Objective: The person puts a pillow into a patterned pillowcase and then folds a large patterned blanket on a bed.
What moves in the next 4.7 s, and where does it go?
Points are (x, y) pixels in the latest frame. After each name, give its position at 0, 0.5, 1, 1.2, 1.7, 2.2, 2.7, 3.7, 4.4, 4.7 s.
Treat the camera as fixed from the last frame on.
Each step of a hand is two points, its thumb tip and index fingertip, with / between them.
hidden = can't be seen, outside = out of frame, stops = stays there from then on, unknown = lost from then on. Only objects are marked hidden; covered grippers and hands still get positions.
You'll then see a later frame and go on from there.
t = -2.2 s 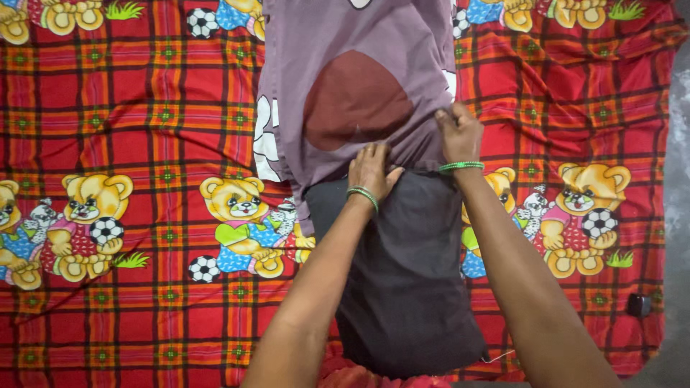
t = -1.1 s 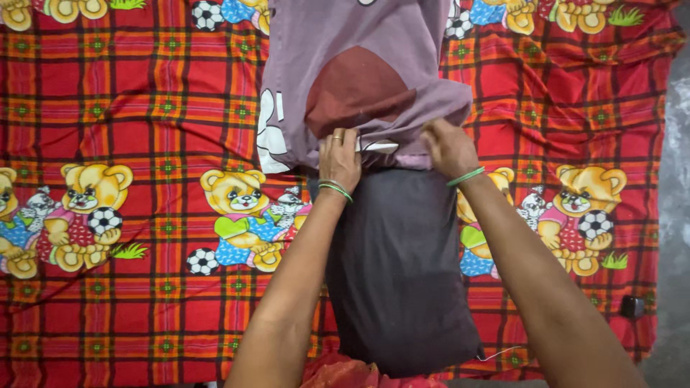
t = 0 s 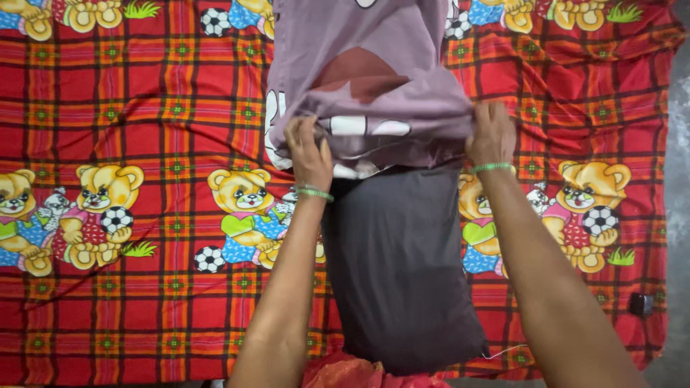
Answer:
dark gray pillow: (401, 267) (409, 268) (417, 269) (416, 271) (414, 283) (421, 283) (410, 278) (383, 273) (367, 292) (380, 286)
purple floral pillowcase: (364, 92) (359, 93) (359, 92) (359, 91) (359, 91) (361, 98) (358, 102) (359, 106) (341, 105) (347, 104)
left hand: (324, 140)/(313, 117) (428, 190)/(439, 171) (442, 181)/(437, 170) (434, 189)/(431, 178) (428, 209)/(432, 195) (419, 193)/(420, 184) (383, 180)/(375, 168) (313, 170)/(305, 156) (323, 227)/(323, 206) (331, 234)/(336, 214)
right hand: (474, 131)/(476, 107) (465, 153)/(467, 140) (472, 146)/(472, 131) (473, 154)/(473, 136) (447, 172)/(447, 156) (458, 233)/(454, 220) (388, 188)/(377, 171) (317, 202)/(326, 193) (340, 207)/(334, 198) (353, 204)/(351, 193)

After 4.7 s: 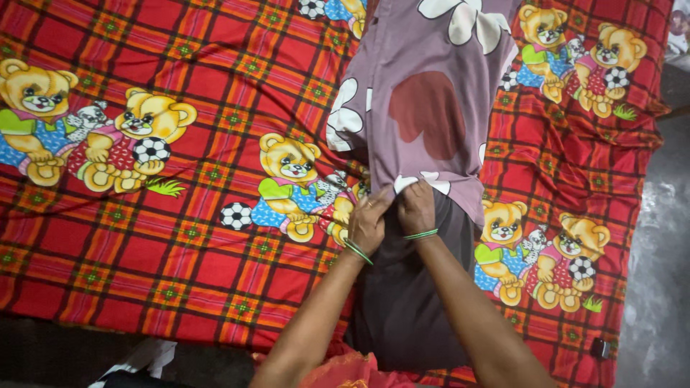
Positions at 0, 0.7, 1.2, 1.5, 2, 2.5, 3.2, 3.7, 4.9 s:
dark gray pillow: (404, 278) (410, 290) (404, 292) (405, 296) (431, 296) (424, 315) (415, 323) (411, 317) (418, 258)
purple floral pillowcase: (429, 108) (431, 123) (424, 140) (426, 138) (428, 145) (435, 151) (426, 165) (419, 158) (442, 130)
left hand: (379, 216)/(392, 198) (387, 209)/(388, 193) (354, 261)/(359, 251) (368, 244)/(369, 224) (450, 223)/(455, 218) (416, 278)/(438, 271) (344, 276)/(354, 267) (367, 236)/(348, 217) (392, 202)/(390, 184)
right hand: (397, 197)/(400, 187) (421, 199)/(418, 186) (413, 173)/(419, 162) (445, 226)/(452, 214) (484, 218)/(479, 208) (473, 275)/(467, 257) (470, 289)/(465, 275) (465, 264)/(475, 232) (441, 209)/(445, 192)

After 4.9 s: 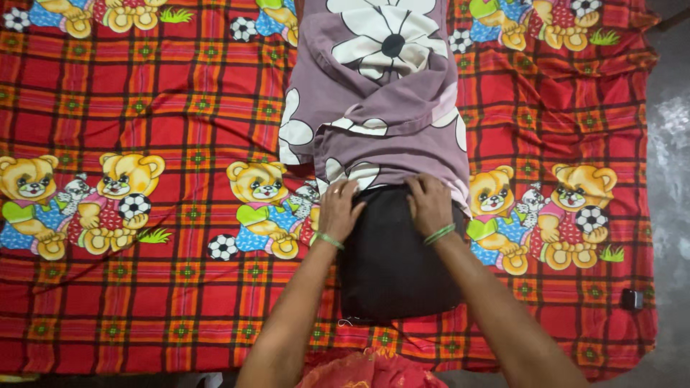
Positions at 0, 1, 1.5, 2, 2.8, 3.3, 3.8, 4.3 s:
dark gray pillow: (394, 253) (405, 285) (409, 279) (409, 279) (414, 295) (398, 310) (405, 306) (409, 282)
purple floral pillowcase: (388, 119) (394, 151) (399, 155) (373, 152) (381, 156) (376, 170) (377, 165) (388, 148)
left hand: (360, 201)/(352, 185) (380, 210)/(380, 191) (373, 107)/(370, 105) (309, 213)/(306, 208) (374, 262)/(376, 242) (350, 292)/(358, 286) (347, 226)/(328, 212) (363, 183)/(355, 167)
right hand: (407, 198)/(406, 181) (442, 219)/(440, 208) (425, 83)/(425, 73) (463, 190)/(459, 185) (465, 270)/(463, 258) (441, 285)/(431, 276) (463, 196)/(475, 184) (464, 161)/(470, 157)

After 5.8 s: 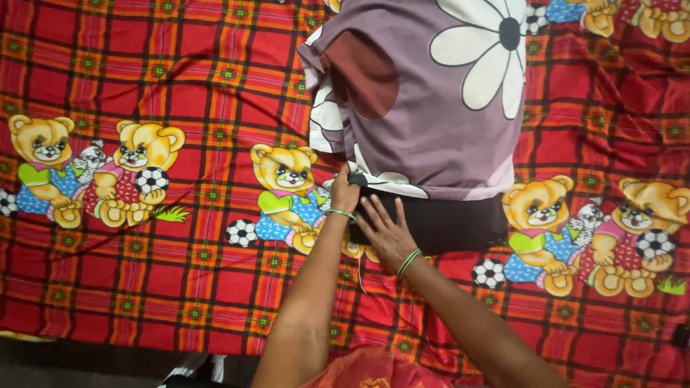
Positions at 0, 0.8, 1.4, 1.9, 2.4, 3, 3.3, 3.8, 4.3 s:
dark gray pillow: (431, 222) (432, 220) (431, 216) (467, 175) (505, 119) (490, 130) (445, 174) (471, 170) (492, 223)
purple floral pillowcase: (426, 97) (427, 97) (424, 90) (430, 58) (416, 26) (434, 12) (423, 44) (418, 61) (437, 98)
left hand: (355, 179)/(355, 164) (366, 181)/(360, 162) (363, 161)/(355, 140) (395, 140)/(386, 113) (394, 93)/(394, 90) (402, 69)/(395, 51) (365, 84)/(356, 64) (371, 178)/(377, 179) (509, 208)/(525, 185)
right hand: (372, 242)/(356, 215) (425, 244)/(427, 241) (447, 225)/(422, 211) (512, 203)/(486, 184) (560, 160)/(536, 134) (525, 175)/(504, 151) (459, 200)/(448, 190) (442, 180)/(430, 169) (461, 230)/(447, 215)

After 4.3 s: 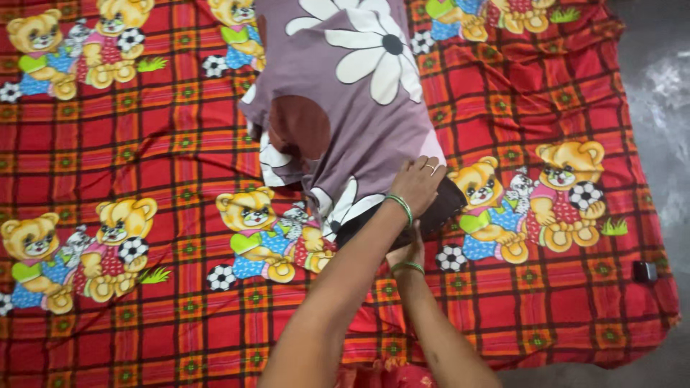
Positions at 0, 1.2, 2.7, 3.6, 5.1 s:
dark gray pillow: (433, 210) (381, 224) (442, 200) (413, 226) hidden
purple floral pillowcase: (350, 119) (370, 120) (359, 136) (353, 146) (360, 163)
left hand: (436, 193)/(442, 170) (493, 201)/(489, 201) (344, 285)/(353, 270) (367, 232)/(376, 222) (320, 251)/(318, 261)
right hand: (413, 224)/(400, 215) (437, 199)/(427, 192) (408, 193)/(388, 178) (436, 200)/(427, 192) (436, 226)/(445, 241)

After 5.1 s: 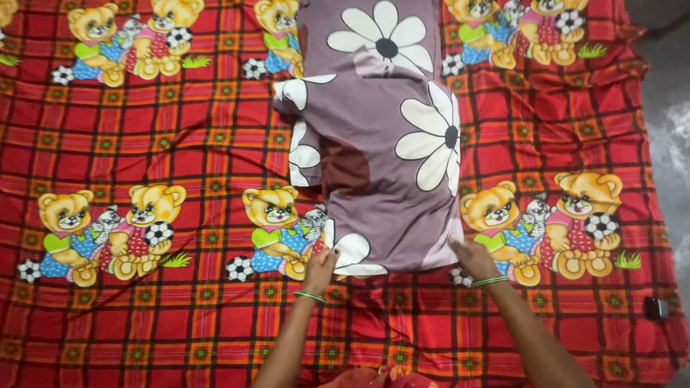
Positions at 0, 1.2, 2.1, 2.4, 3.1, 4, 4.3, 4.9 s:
dark gray pillow: hidden (372, 256) (406, 277) (406, 280) (442, 273) hidden hidden hidden
purple floral pillowcase: (383, 172) (341, 142) (359, 174) (357, 182) (364, 195) (376, 206) stops
left hand: (336, 252)/(333, 262) (479, 125)/(489, 97) (375, 280)/(363, 258) (378, 261)/(374, 259) (347, 227)/(344, 215) (387, 257)/(373, 231) (390, 273)/(369, 253) (422, 326)/(423, 327)
right hand: (451, 240)/(458, 255) (376, 247)/(379, 215) (402, 251)/(387, 240) (403, 250)/(392, 244) (372, 301)/(359, 291) (415, 318)/(412, 313) (430, 285)/(422, 276) (468, 285)/(460, 284)

